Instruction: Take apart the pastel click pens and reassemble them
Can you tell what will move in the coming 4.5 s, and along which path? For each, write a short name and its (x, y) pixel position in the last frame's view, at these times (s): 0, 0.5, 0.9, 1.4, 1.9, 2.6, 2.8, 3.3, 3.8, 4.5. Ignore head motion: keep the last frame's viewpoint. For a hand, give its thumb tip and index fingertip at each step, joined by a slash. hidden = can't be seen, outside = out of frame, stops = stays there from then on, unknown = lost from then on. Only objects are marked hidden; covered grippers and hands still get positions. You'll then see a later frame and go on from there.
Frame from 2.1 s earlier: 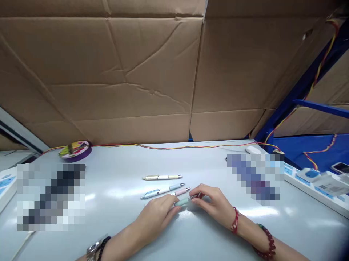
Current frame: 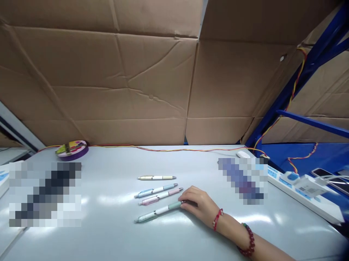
mint green click pen: (159, 212) (159, 212) (169, 207) (157, 200) (157, 197) (160, 200) (161, 200) (158, 195) (161, 202) (164, 205)
pink click pen: (161, 196) (161, 196) (161, 196) (161, 196) (161, 196) (161, 196) (161, 196) (161, 196) (161, 196) (170, 193)
silver cone pen tip: (183, 202) (182, 203) (183, 203) hidden hidden hidden (181, 200) (190, 198) stops
silver cone pen tip: (181, 189) (181, 189) (181, 189) (181, 189) (181, 189) (181, 189) (181, 189) (181, 189) (181, 189) (188, 192)
right hand: (181, 205)/(178, 204) (181, 205)/(178, 203) (181, 203)/(179, 203) (185, 196)/(189, 207) (188, 190)/(195, 202) (185, 201)/(182, 206) (182, 204)/(180, 200) (193, 201)/(189, 199) (193, 193)/(189, 191) (190, 192)/(192, 201)

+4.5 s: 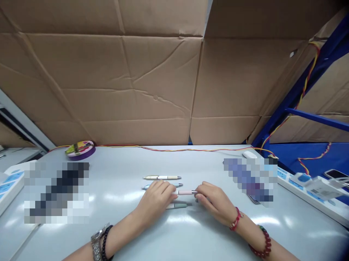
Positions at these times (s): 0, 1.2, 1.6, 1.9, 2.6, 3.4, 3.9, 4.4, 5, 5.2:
pink click pen: (176, 193) (172, 197) stops
light blue click pen: (162, 186) (162, 186) (162, 186) (162, 186) (162, 187) (175, 195) (173, 197) (171, 199) (163, 189) (163, 188)
silver cone pen tip: (181, 185) (181, 185) (181, 185) (181, 185) (181, 185) (194, 195) (193, 196) (192, 197) (183, 185) (183, 186)
left hand: (175, 192)/(173, 196) (176, 194)/(170, 201) (177, 204)/(188, 198) (175, 203)/(187, 197) (172, 195)/(167, 198) (179, 196)/(172, 202) (178, 197)/(176, 197) (171, 202)/(184, 199) (171, 192)/(178, 186) (171, 194)/(179, 186)
right hand: (196, 193)/(198, 202) (196, 195)/(192, 197) (194, 199)/(192, 198) (199, 193)/(199, 194) (204, 194)/(195, 186) (196, 191)/(201, 205) (191, 196)/(188, 193) (193, 198)/(191, 196) (184, 185)/(181, 184) (183, 185)/(181, 184)

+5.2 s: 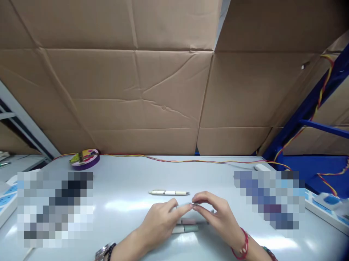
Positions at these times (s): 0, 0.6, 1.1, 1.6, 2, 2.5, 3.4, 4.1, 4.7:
light blue click pen: (174, 208) (176, 203) (183, 217) stops
cream click pen: (169, 193) (169, 193) (171, 193) (181, 207) (182, 211) (179, 211) (175, 213) (167, 201) (170, 204)
silver cone pen tip: (194, 204) (208, 200) hidden hidden hidden hidden hidden (205, 210) (205, 210)
silver cone pen tip: (188, 194) (188, 194) (188, 193) (202, 205) (202, 211) (199, 210) (197, 212) (208, 194) (210, 201)
left hand: (182, 215)/(190, 205) (179, 206)/(185, 203) (171, 194)/(174, 191) (185, 210)/(181, 207) (185, 211)/(182, 210) (185, 213)/(187, 208) (186, 216)/(188, 211) (177, 202)/(183, 195) (182, 215)/(183, 206)
right hand: (195, 204)/(193, 203) (210, 199)/(209, 202) (210, 210)/(202, 207) (202, 202)/(208, 219) (202, 213)/(206, 218) (200, 209)/(197, 211) (198, 216)/(195, 210) (212, 197)/(208, 198) (214, 205)/(207, 204)

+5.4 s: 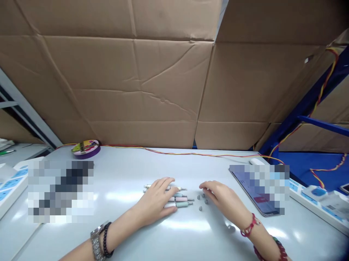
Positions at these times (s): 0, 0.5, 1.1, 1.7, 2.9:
silver cone pen tip: (198, 197) (196, 198) (202, 185) (194, 196) (193, 193)
left hand: (175, 207)/(179, 193) (174, 198)/(174, 200) (175, 192)/(176, 195) (176, 200)/(184, 196) (177, 195)/(184, 196)
right hand: (206, 189)/(200, 190) (200, 198)/(194, 202) (203, 189)/(201, 189) (196, 198)/(192, 196) (194, 195)/(190, 192)

